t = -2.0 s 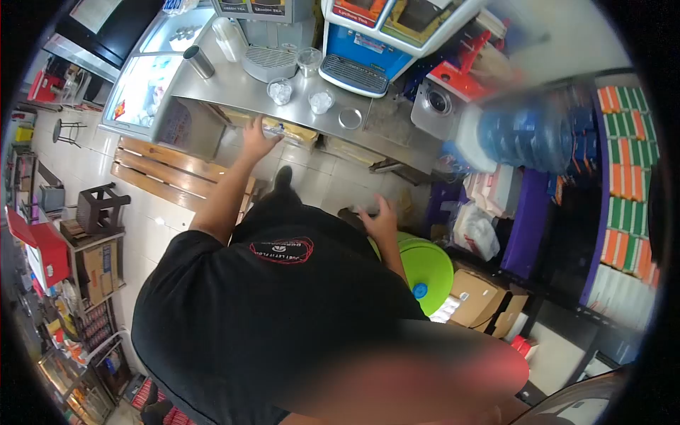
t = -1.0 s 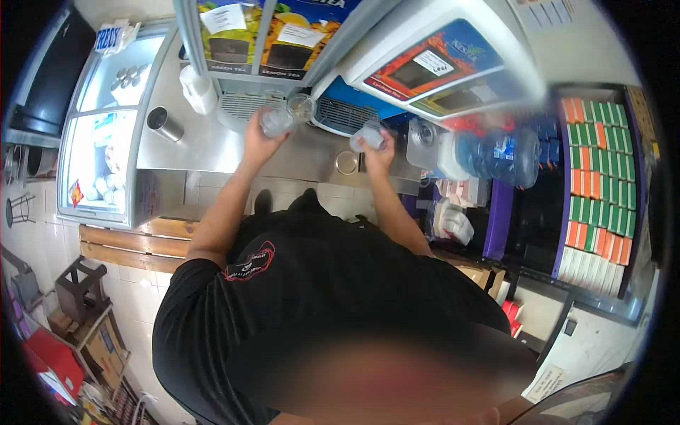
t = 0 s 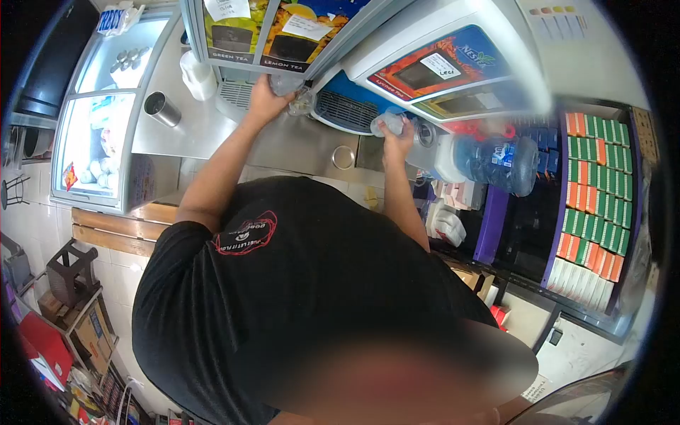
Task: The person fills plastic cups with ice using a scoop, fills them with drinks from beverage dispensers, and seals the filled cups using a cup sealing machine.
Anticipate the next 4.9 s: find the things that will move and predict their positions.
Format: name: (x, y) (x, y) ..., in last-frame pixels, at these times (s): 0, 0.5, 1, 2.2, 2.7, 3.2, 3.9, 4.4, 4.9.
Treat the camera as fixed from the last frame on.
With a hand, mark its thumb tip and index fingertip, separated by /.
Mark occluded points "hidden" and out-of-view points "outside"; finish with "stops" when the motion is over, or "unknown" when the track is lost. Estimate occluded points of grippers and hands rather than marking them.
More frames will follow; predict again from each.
clear plastic cup of yellowish tea: (388, 124) (388, 111) (390, 112) (387, 113) (387, 113) (387, 114) (388, 115) (366, 137) (333, 156)
right hand: (379, 121)/(402, 117) (387, 104)/(408, 97) (388, 104)/(408, 98) (386, 106)/(408, 99) (386, 105)/(408, 99) (385, 106)/(407, 99) (387, 108)/(407, 101) (357, 141)/(380, 127) (322, 165)/(341, 143)

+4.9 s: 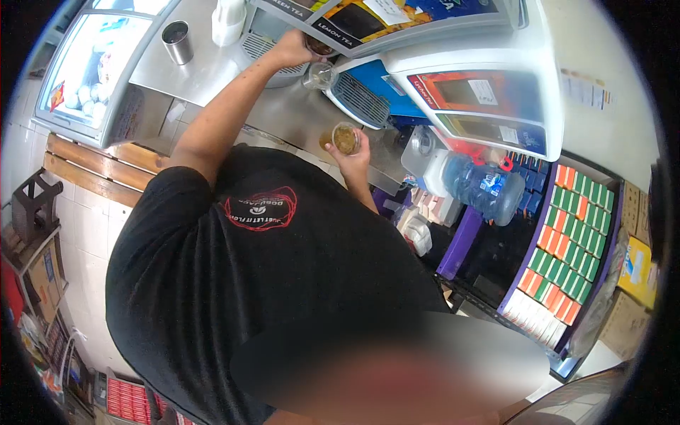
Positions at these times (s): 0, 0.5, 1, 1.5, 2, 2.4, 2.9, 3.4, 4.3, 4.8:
clear plastic cup of dark tea: (318, 47) (286, 94) (292, 106) (307, 114) stops
clear plastic cup of yellowish tea: (342, 139) (319, 134) (340, 148) (362, 184) (439, 177) (438, 175) (437, 172) (440, 167) (433, 150) (432, 153)
red spool of crinkled sealing film: hidden hidden hidden hidden hidden hidden (475, 134) (489, 140) (486, 128) (490, 133)
left hand: (320, 60)/(319, 38) (286, 109)/(288, 75) (296, 120)/(296, 89) (314, 127)/(314, 97) (309, 136)/(290, 104) (299, 188)/(299, 172) (490, 162)/(511, 154) (472, 163)/(501, 167) (479, 149)/(501, 157) (477, 154)/(489, 159)
right hand: (328, 145)/(353, 129) (307, 141)/(330, 125) (323, 152)/(348, 140) (350, 183)/(372, 180) (431, 171)/(449, 176) (439, 155)/(454, 159) (432, 174)/(447, 172) (435, 169)/(449, 170) (427, 154)/(439, 154) (432, 157)/(434, 157)

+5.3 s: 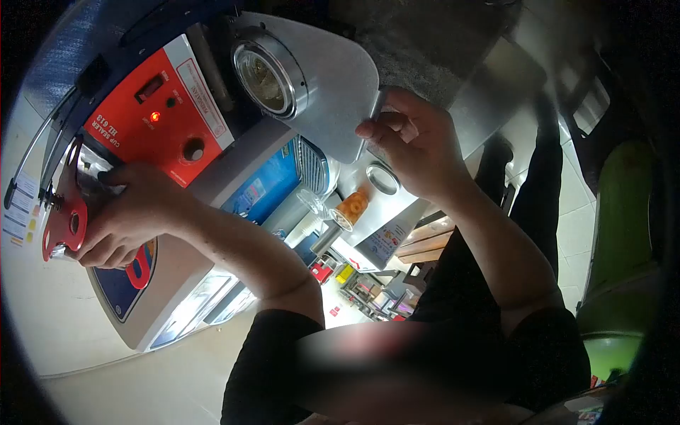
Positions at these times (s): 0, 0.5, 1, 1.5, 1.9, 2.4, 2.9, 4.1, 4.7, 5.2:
clear plastic cup of yellowish tea: (261, 76) (261, 76) hidden hidden hidden hidden hidden (245, 78) (264, 64) (262, 70)
metal sliding tray of cup sealer: (313, 85) (263, 63) (263, 117) (245, 76) (249, 73) (255, 65) (256, 69) (311, 64) stops
cup sealer lever with black handle: hidden hidden hidden hidden (40, 97) (37, 116) (59, 105) stops
red spool of crinkled sealing film: (93, 202) (108, 218) (97, 230) stops
left hand: (98, 169)/(72, 249) (89, 260)/(77, 235) (254, 135)/(277, 107) (258, 137)/(256, 72) (249, 134)/(256, 69) (251, 132)/(265, 62) (254, 129)/(266, 76) (253, 88)/(227, 81) (268, 84)/(229, 82) (247, 86)/(206, 118)
right hand: (357, 138)/(353, 116) (287, 90)/(282, 71) (238, 100)/(269, 95) unknown

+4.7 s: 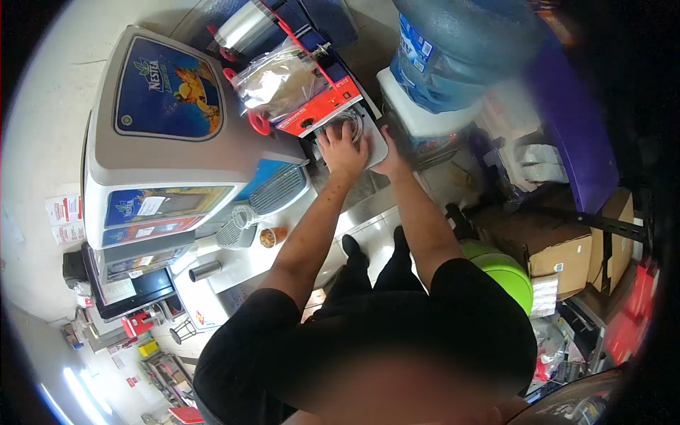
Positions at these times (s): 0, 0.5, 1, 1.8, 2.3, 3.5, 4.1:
clear plastic cup of yellowish tea: (348, 127) (343, 128) (343, 129) (373, 187) (332, 229) (255, 317) (249, 319)
clear plastic film lid: hidden (344, 127) (343, 128) (375, 185) (330, 229) (254, 317) (248, 319)
left hand: (366, 138)/(346, 122) (358, 132)/(327, 121) (354, 137)/(328, 126) (375, 204)/(367, 171) (337, 248)/(317, 204) (244, 321)/(236, 307) (240, 303)/(247, 301)
right hand: (390, 124)/(360, 127) (374, 120)/(353, 115) (376, 135)/(358, 132) (358, 205)/(367, 167) (339, 248)/(336, 205) (263, 331)/(265, 300) (252, 334)/(251, 308)

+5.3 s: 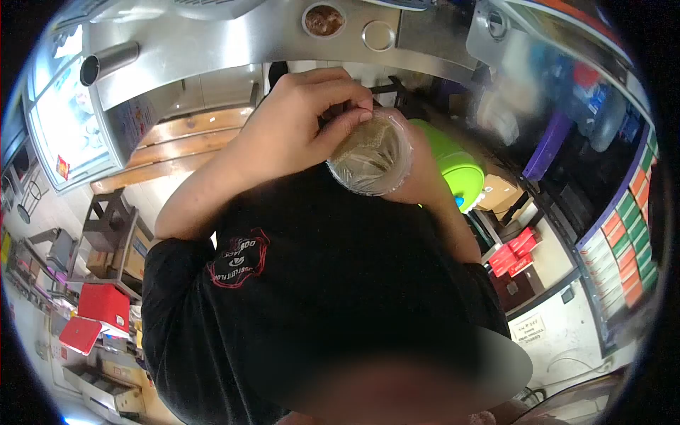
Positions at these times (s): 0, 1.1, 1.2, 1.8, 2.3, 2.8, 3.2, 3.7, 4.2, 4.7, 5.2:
clear plastic cup of yellowish tea: (369, 154) (497, 215) (492, 204) (498, 207) (513, 197) (520, 194) (517, 182) (500, 197) (505, 185) (514, 193) (509, 193)
clear plastic film lid: (369, 154) (502, 221) (509, 227) (508, 233) (543, 244) (554, 199) (569, 206) (522, 176) (539, 178) (556, 180) hidden
left hand: (359, 118)/(364, 105) (518, 217)/(530, 217) (512, 220)/(519, 219) (511, 228)/(517, 229) (536, 260)/(533, 241) (592, 173)/(583, 181) (588, 201)/(580, 190) (523, 186)/(514, 173) (534, 164)/(520, 165) (565, 179)/(557, 176) (544, 177)/(525, 172)
right hand: (354, 178)/(359, 120) (464, 228)/(518, 180) (467, 230)/(517, 180) (481, 225)/(525, 182) (492, 225)/(530, 179) (495, 216)/(546, 184) (494, 201)/(543, 170) (482, 214)/(526, 184) (484, 200)/(530, 175) (495, 203)/(541, 185) (490, 208)/(533, 184)

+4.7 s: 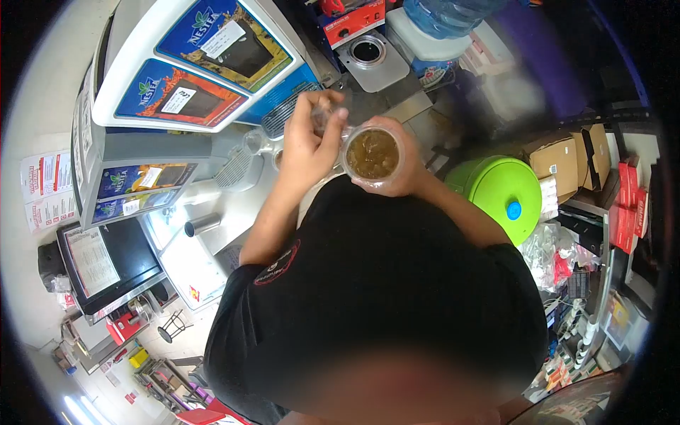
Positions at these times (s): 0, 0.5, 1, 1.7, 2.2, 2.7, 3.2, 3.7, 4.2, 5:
clear plastic cup of yellowish tea: (373, 155) (382, 159) (405, 157) (410, 159) (437, 104) (383, 40) (378, 46) (381, 48) (383, 51) hidden
metal sliding tray of cup sealer: (373, 62) (373, 62) (373, 62) (373, 62) (373, 62) (373, 62) (373, 62) (373, 62) (379, 68) (364, 45)
red spool of crinkled sealing film: hidden hidden outside outside outside outside outside outside outside (370, 2)
left hand: (329, 104)/(331, 111) (366, 115)/(355, 134) (393, 110)/(376, 132) (376, 117)/(373, 129) (367, 150)/(357, 142) outside outside outside (370, 6)/outside (390, 5)/outside
right hand: (357, 181)/(369, 122) (368, 188)/(376, 130) (390, 185)/(404, 125) (392, 191)/(406, 127) (420, 124)/(441, 85) (371, 48)/(395, 28) (381, 47)/(388, 47) (383, 53)/(390, 49) (397, 82)/(397, 75) (373, 52)/(374, 55)

